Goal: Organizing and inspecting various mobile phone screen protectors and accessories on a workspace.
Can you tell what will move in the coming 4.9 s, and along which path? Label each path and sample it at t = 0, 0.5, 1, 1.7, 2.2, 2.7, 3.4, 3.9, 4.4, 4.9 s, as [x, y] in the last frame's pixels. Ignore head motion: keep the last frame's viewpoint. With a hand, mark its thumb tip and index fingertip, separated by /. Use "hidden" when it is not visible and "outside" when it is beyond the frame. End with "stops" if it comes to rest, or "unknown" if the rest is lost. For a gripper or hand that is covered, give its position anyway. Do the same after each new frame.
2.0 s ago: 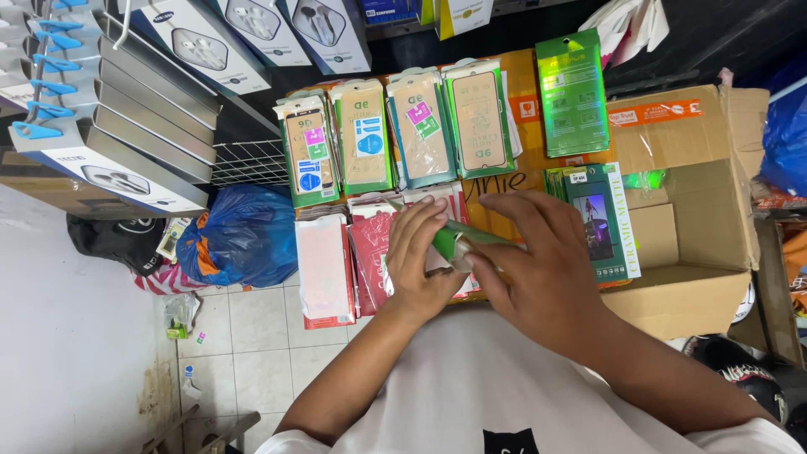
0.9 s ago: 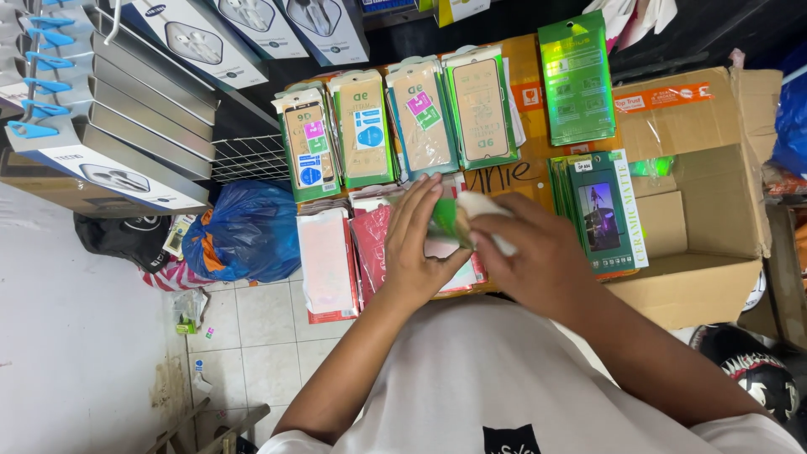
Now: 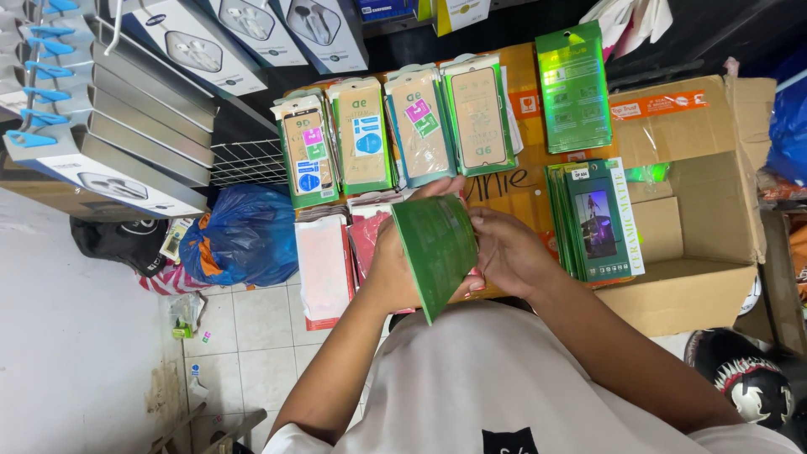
shiny green cardboard sleeve: [435, 250] [439, 222] [401, 196] [387, 202] [397, 202] [404, 201] [345, 174] [406, 196] [351, 172] [479, 214]
tan-backed 9D screen protector: hidden hidden [450, 227] [453, 222] [459, 223] [461, 225] [453, 213] [473, 221] [488, 207] [576, 184]
wipe packets and blue sticker: hidden hidden [452, 224] [463, 219] [465, 221] [468, 214] [494, 209] [492, 206] [536, 195] [643, 183]
clear plastic sleeve: hidden hidden hidden hidden hidden hidden hidden hidden [481, 200] [576, 165]
left hand: [481, 284]/[448, 186] [472, 260]/[441, 165] [438, 237]/[418, 151] [426, 257]/[421, 162] [430, 260]/[426, 162] [437, 257]/[430, 160] [365, 216]/[367, 137] [436, 248]/[426, 155] [354, 188]/[353, 151] [481, 222]/[449, 166]
right hand: [478, 221]/[453, 216] [470, 208]/[448, 205] [456, 222]/[448, 211] [467, 216]/[450, 205] [473, 215]/[451, 200] [468, 217]/[450, 199] [491, 213]/[480, 199] [471, 219]/[471, 201] [520, 213]/[530, 191] [615, 192]/[636, 173]

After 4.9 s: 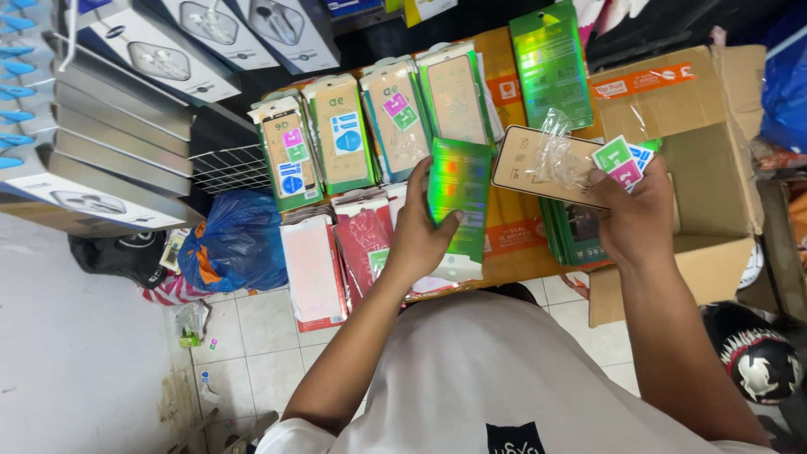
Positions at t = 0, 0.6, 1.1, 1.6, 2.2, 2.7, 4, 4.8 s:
shiny green cardboard sleeve: [458, 206] [439, 256] [430, 241] stops
tan-backed 9D screen protector: [555, 168] [542, 180] [535, 185] [521, 197] [465, 217] [477, 284] [475, 237] [479, 255]
wipe packets and blue sticker: [622, 163] [607, 174] [596, 176] [583, 183] [514, 186] [492, 216] [511, 184] [509, 205]
clear plastic sleeve: [554, 149] [542, 166] [529, 169] [517, 183] [438, 208] [428, 202] [431, 193] [451, 223]
left hand: [460, 213]/[424, 158] [397, 249]/[417, 225] [467, 273]/[460, 242] [456, 236]/[442, 227] [409, 213]/[408, 199] [412, 216]/[399, 214] [391, 220]/[388, 215] [421, 256]/[421, 211]
right hand: [594, 174]/[614, 153] [582, 187]/[603, 166] [573, 188]/[591, 168] [561, 198]/[577, 174] [509, 195]/[507, 186] [492, 230]/[473, 191] [511, 192]/[510, 177] [508, 214]/[505, 203]

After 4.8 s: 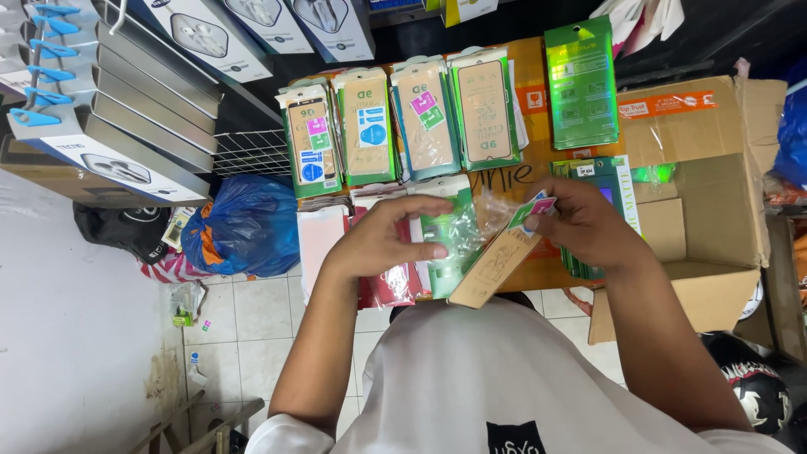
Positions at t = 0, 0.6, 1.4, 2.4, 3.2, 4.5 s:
tan-backed 9D screen protector: [497, 259] [472, 281] [478, 262] [528, 195] [531, 202] [523, 206]
wipe packets and blue sticker: [532, 212] [493, 227] [508, 218] [590, 143] [583, 149] [576, 159]
clear plastic sleeve: [472, 224] [460, 208] [451, 201] [463, 249] [461, 245] [451, 243]
left hand: [445, 252]/[449, 209] [470, 189]/[474, 185] [442, 175]/[446, 169] [463, 236]/[466, 233] [474, 231]/[481, 224] [474, 215]/[474, 183]
right hand: [530, 220]/[528, 209] [494, 238]/[477, 220] [508, 228]/[501, 219] [583, 153]/[578, 130] [575, 162]/[572, 147] [568, 170]/[562, 155]

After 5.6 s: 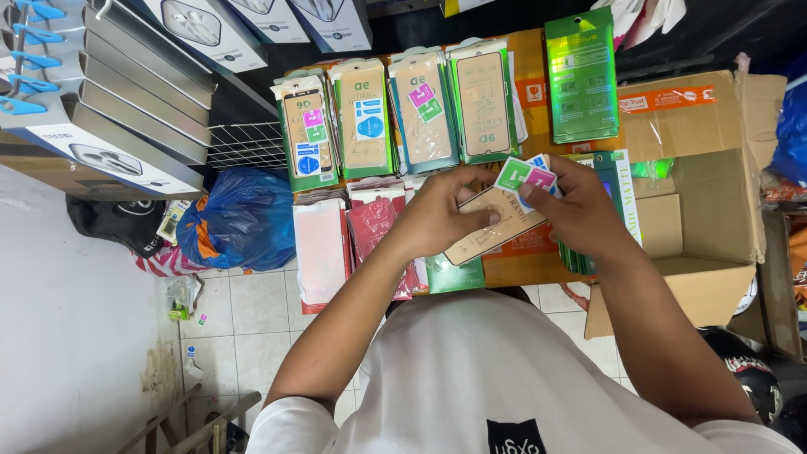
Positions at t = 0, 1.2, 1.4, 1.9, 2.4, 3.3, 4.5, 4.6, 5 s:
tan-backed 9D screen protector: [497, 219] [474, 217] [476, 215] [474, 212] [473, 210] [473, 213] [469, 232] [470, 232] [477, 200]
wipe packets and blue sticker: [526, 179] [519, 177] [509, 184] [499, 189] [491, 189] [483, 205] [475, 231] [476, 231] [480, 202]
clear plastic sleeve: [473, 230] hidden hidden [460, 209] [462, 210] [467, 213] [469, 232] [470, 232] [474, 197]
left hand: [499, 219]/[501, 183] [479, 215]/[480, 214] [481, 212]/[484, 212] [477, 208]/[475, 211] [481, 199]/[488, 186] [478, 202]/[479, 194] [467, 171]/[478, 187] [464, 165]/[475, 188] [465, 188]/[464, 168]
right hand: [524, 190]/[518, 181] [520, 183]/[514, 171] [513, 185]/[505, 164] [509, 186]/[516, 171] [513, 180]/[509, 168] [502, 191]/[509, 189] [502, 191]/[498, 176] [504, 189]/[499, 177] [520, 173]/[519, 173]

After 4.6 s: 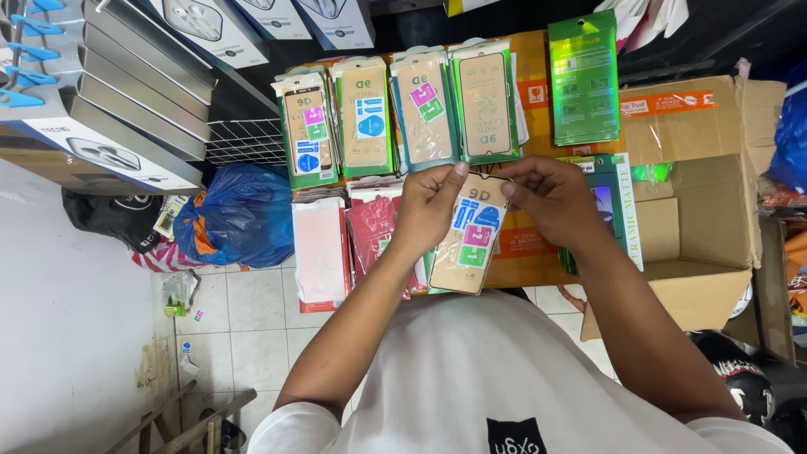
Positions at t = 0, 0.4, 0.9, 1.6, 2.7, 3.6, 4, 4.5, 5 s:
tan-backed 9D screen protector: [469, 233] [476, 200] [483, 151] [475, 138] [482, 180] [462, 194] [453, 222] [417, 232] [420, 256]
wipe packets and blue sticker: [475, 232] [480, 203] [488, 159] [488, 147] [491, 193] [479, 200] [477, 219] [456, 213] [455, 247]
clear plastic sleeve: [469, 233] [474, 198] [483, 149] [475, 138] [482, 180] [462, 194] [453, 222] [417, 232] [420, 256]
left hand: [464, 166]/[475, 189] [465, 189]/[464, 169] [443, 188]/[448, 187] [445, 196]/[449, 178] [445, 201]/[453, 201] [437, 212]/[444, 216] [427, 212]/[430, 213] [428, 209]/[434, 211] [415, 255]/[409, 254]
right hand: [504, 190]/[499, 178] [520, 174]/[519, 174] [548, 155]/[546, 164] [550, 151]/[545, 167] [539, 158]/[524, 164] [529, 163]/[524, 161] [519, 180]/[514, 179] [512, 167]/[504, 149] [473, 239]/[472, 221]

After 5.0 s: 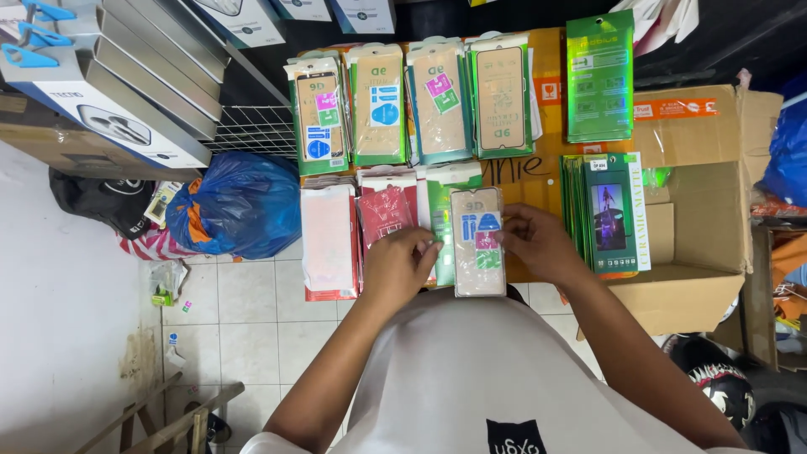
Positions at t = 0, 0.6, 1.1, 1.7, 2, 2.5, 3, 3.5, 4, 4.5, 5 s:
tan-backed 9D screen protector: [478, 242] [453, 222] [505, 203] [505, 203] [505, 203] [505, 203] [505, 203] [505, 203] [505, 203] [505, 203] hidden
wipe packets and blue sticker: [483, 240] [459, 220] [471, 213] [471, 213] [471, 213] [471, 213] [471, 213] [471, 213] [471, 213] [471, 213] hidden
clear plastic sleeve: [478, 242] [453, 222] [505, 203] [505, 203] [505, 203] [505, 203] [505, 203] [505, 203] [505, 203] [505, 203] hidden
dark green ceramic matte package: [615, 213] [615, 213] [615, 213] [656, 202] [606, 218] [531, 222] [521, 231] [542, 246] [546, 243] [504, 224] [521, 215]
tan-backed screen protector: hidden hidden hidden hidden hidden hidden [514, 233] [503, 261] [496, 260] [647, 291] [536, 189]
left hand: [441, 246]/[433, 245] [447, 261]/[437, 232] [452, 255]/[444, 229] [470, 243]/[463, 224] [516, 261]/[495, 195] [498, 257]/[485, 178] [495, 263]/[490, 198] [513, 266]/[471, 218] [513, 256]/[468, 218] [497, 236]/[433, 195] [470, 256]/[482, 163]
right hand: [496, 234]/[495, 215] [479, 226]/[487, 204] [548, 208]/[573, 210] [594, 226]/[641, 207] [532, 277]/[550, 222] [524, 266]/[545, 199] [534, 252]/[544, 222] [542, 272]/[537, 255] [520, 276]/[525, 263] [763, 369]/[767, 368] [561, 196]/[546, 190]

